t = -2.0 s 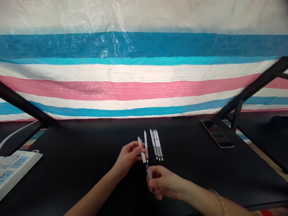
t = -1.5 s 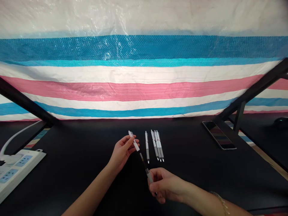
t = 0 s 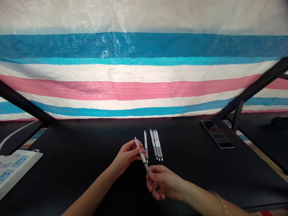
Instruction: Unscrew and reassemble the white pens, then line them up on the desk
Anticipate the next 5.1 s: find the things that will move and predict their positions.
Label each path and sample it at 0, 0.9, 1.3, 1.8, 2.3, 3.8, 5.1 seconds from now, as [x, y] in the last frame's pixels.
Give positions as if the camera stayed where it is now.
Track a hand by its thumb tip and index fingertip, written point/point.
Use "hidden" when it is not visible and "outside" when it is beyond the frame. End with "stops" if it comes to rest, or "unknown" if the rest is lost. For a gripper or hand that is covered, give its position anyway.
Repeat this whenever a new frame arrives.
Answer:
white pen with gray grip: [144, 159] [144, 160] [144, 159] [142, 161] [143, 161] [144, 143] [144, 145]
white pen with gray grip: [153, 144] [153, 144] [153, 144] [153, 144] [153, 144] [154, 143] [143, 158]
left hand: [141, 147]/[142, 147] [142, 147]/[142, 147] [142, 147]/[143, 147] [144, 147]/[140, 138] [143, 146]/[139, 139] [150, 160]/[154, 153] [138, 144]/[140, 145]
right hand: [148, 173]/[147, 178] [148, 175]/[146, 176] [150, 170]/[144, 177] [153, 171]/[143, 172] [153, 171]/[142, 173] [156, 164]/[151, 159] [150, 168]/[139, 179]

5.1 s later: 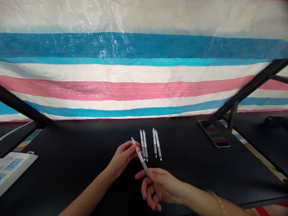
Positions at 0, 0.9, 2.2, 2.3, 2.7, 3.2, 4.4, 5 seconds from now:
left hand: [137, 144]/[139, 145] [138, 144]/[140, 144] [139, 144]/[140, 145] [136, 142]/[137, 143] [127, 136]/[128, 135] [142, 150]/[141, 151] [138, 146]/[139, 146] [139, 147]/[139, 147]
right hand: [149, 168]/[138, 179] [148, 172]/[146, 175] [147, 183]/[148, 182] [148, 186]/[150, 181] [148, 190]/[151, 184] [147, 185]/[151, 182] [147, 173]/[144, 175] [148, 170]/[143, 173]

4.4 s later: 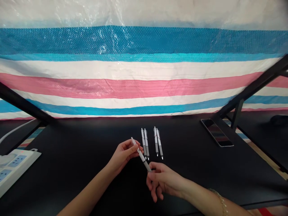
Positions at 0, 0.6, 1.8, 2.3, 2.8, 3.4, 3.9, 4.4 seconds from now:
white pen with gray grip: [142, 157] [142, 157] [141, 161] [141, 161] [140, 159] [138, 151] [141, 146] [142, 144]
left hand: [139, 145]/[140, 145] [140, 145]/[140, 145] [141, 146]/[138, 139] [141, 145]/[138, 140] [139, 143]/[135, 138] [139, 136]/[135, 130] [141, 144]/[138, 135] [136, 145]/[135, 139]
right hand: [148, 172]/[145, 173] [149, 169]/[144, 172] [150, 179]/[140, 177] [150, 179]/[140, 177] [150, 179]/[141, 177] [150, 178]/[142, 176] [155, 167]/[151, 166] [155, 158]/[153, 160]

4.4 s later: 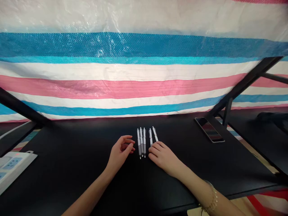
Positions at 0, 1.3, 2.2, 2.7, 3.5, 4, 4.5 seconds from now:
white pen with gray grip: [151, 142] [141, 157] [139, 158] [139, 159] [139, 159] [134, 155] [139, 158]
left hand: [133, 143]/[132, 138] [136, 144]/[137, 143] [134, 142]/[135, 140] [134, 142]/[136, 140] [132, 140]/[133, 139] [122, 135]/[124, 134] [130, 141]/[131, 141]
right hand: [152, 155]/[150, 157] [145, 171]/[146, 180] [145, 169]/[144, 172] [145, 171]/[145, 172] [145, 179]/[147, 177] [146, 185]/[149, 179] [145, 176]/[149, 172]

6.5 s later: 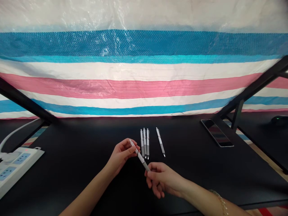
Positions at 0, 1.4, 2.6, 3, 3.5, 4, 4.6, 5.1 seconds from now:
white pen with gray grip: [142, 159] [140, 158] [140, 156] [137, 143] [141, 146] stops
white pen with gray grip: [161, 142] [161, 142] [161, 142] [161, 142] [161, 142] [149, 147] [142, 163] [140, 162]
left hand: [136, 147]/[136, 145] [140, 147]/[136, 136] [139, 144]/[136, 135] [141, 135]/[138, 125] [141, 146]/[137, 140] [134, 144]/[137, 140] [137, 150]/[138, 149] [134, 147]/[137, 144]
right hand: [147, 172]/[145, 175] [151, 168]/[142, 178] [150, 169]/[141, 177] [151, 169]/[142, 178] [160, 149]/[166, 150] [155, 154]/[156, 162] [144, 178]/[146, 188] [148, 173]/[145, 181]

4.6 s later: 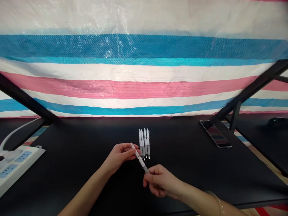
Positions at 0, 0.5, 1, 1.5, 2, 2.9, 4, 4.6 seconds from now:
white pen with gray grip: [142, 162] [140, 161] [141, 160] [141, 161] [136, 155] [142, 161] [141, 157] [138, 158]
left hand: [137, 149]/[138, 148] [135, 146]/[137, 143] [135, 145]/[137, 143] [135, 145]/[137, 143] [124, 135]/[126, 133] [138, 151]/[138, 150] [136, 148]/[136, 147] [137, 146]/[136, 136]
right hand: [144, 176]/[145, 186] [148, 171]/[145, 179] [148, 172]/[147, 174] [147, 176]/[148, 178] [148, 184]/[151, 177] [148, 170]/[147, 179] [148, 170]/[147, 172] [151, 164]/[142, 171]

